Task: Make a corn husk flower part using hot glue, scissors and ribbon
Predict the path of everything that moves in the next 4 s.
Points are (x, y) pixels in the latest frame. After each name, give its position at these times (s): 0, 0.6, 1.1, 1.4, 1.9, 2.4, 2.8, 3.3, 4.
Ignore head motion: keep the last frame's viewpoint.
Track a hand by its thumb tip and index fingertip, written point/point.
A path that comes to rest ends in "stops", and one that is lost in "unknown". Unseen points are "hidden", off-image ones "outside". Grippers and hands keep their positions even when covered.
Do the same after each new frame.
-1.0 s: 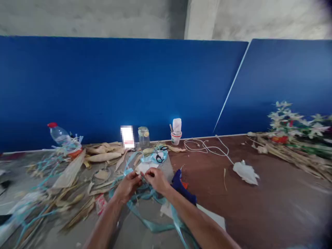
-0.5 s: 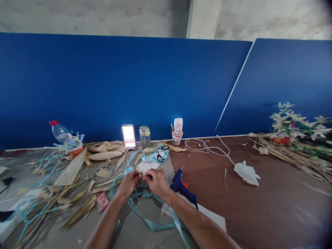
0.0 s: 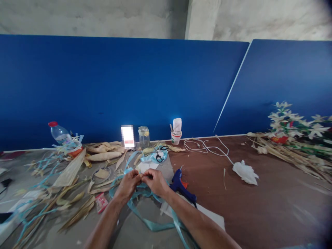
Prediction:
left hand: (144, 176)/(140, 177) (146, 174)/(143, 173) (145, 174)/(146, 171) (144, 174)/(144, 171) (147, 176)/(143, 178) (142, 174)/(141, 177) (143, 174)/(140, 177) (145, 175)/(142, 179) (145, 179)/(144, 181)
right hand: (143, 178)/(141, 179) (144, 178)/(142, 180) (145, 177)/(146, 179) (145, 176)/(146, 177) (145, 178)/(145, 180) (142, 177)/(142, 179) (143, 178)/(142, 178) (147, 174)/(145, 169) (150, 179)/(146, 178)

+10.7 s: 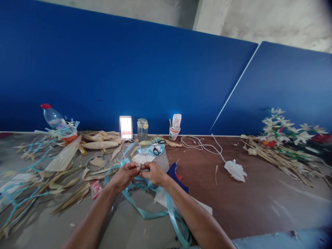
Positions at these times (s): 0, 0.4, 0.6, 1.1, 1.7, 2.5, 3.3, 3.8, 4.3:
left hand: (141, 168)/(141, 169) (142, 167)/(139, 169) (142, 167)/(139, 169) (143, 167)/(139, 168) (139, 162)/(135, 165) (140, 163)/(136, 168) (141, 166)/(136, 168) (142, 164)/(137, 168) (143, 162)/(138, 166)
right hand: (139, 174)/(141, 174) (139, 172)/(139, 173) (139, 172)/(140, 174) (138, 172)/(140, 175) (140, 174)/(143, 174) (138, 170)/(141, 170) (137, 168)/(140, 169) (137, 168)/(142, 169) (136, 170)/(138, 173)

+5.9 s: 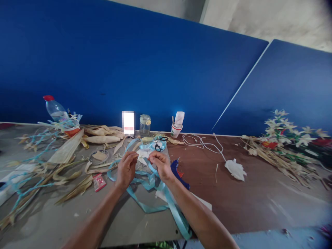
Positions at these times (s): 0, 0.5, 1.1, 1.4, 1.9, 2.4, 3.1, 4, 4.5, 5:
small corn husk flower on wire stem: (141, 158) (141, 160) (141, 160) (143, 159) (143, 159) (142, 159) (144, 160) (146, 162) stops
left hand: (135, 158)/(140, 157) (137, 159)/(141, 158) (138, 159)/(142, 159) (137, 160)/(141, 158) (138, 160)/(142, 159) (137, 160)/(141, 158) (140, 162)/(143, 161) (142, 162)/(147, 162) (143, 163)/(148, 163) (143, 165)/(149, 165)
right hand: (150, 158)/(149, 161) (143, 163)/(145, 164) (141, 164)/(144, 165) (146, 158)/(146, 161) (145, 158)/(147, 162) (145, 159)/(147, 161) (147, 156)/(148, 160) (149, 155)/(150, 159) (148, 157)/(149, 159) (151, 154)/(148, 155)

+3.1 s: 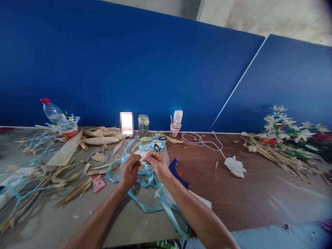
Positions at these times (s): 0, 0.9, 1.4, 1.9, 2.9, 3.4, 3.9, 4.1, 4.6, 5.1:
left hand: (138, 162)/(142, 161) (141, 163)/(145, 162) (142, 163)/(147, 163) (142, 165)/(147, 165) (141, 161)/(142, 165) (140, 157)/(139, 163) (140, 157)/(141, 158) (141, 157)/(141, 159) stops
right hand: (144, 156)/(146, 160) (146, 155)/(148, 159) (146, 157)/(147, 159) (149, 154)/(146, 155) (150, 150)/(148, 154) (142, 157)/(143, 161) (142, 160)/(142, 161) (143, 161)/(143, 161) (145, 161)/(143, 162) (144, 163)/(141, 163)

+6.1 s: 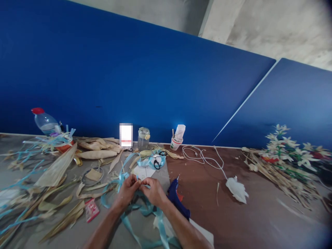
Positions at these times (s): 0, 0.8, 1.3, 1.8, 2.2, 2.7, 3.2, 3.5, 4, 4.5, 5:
long light blue ribbon: (145, 205) (142, 209) (147, 206) (148, 206) (147, 207) (148, 209) (147, 213) stops
left hand: (142, 180)/(137, 184) (142, 179)/(138, 184) (140, 180)/(142, 179) (139, 182)/(137, 183) (139, 182)/(138, 181) (139, 181)/(136, 179) (136, 183)/(136, 185) (137, 185)/(138, 185) (139, 185)/(138, 184) (141, 183)/(137, 186) (140, 186)/(136, 184)
right hand: (140, 186)/(139, 188) (140, 187)/(137, 189) (142, 188)/(140, 190) (140, 191)/(139, 192) (140, 192)/(139, 193) (142, 192)/(140, 194) (140, 195)/(138, 196) (141, 197)/(140, 198) (141, 195)/(140, 197) (144, 192)/(141, 193) (143, 195)/(142, 196)

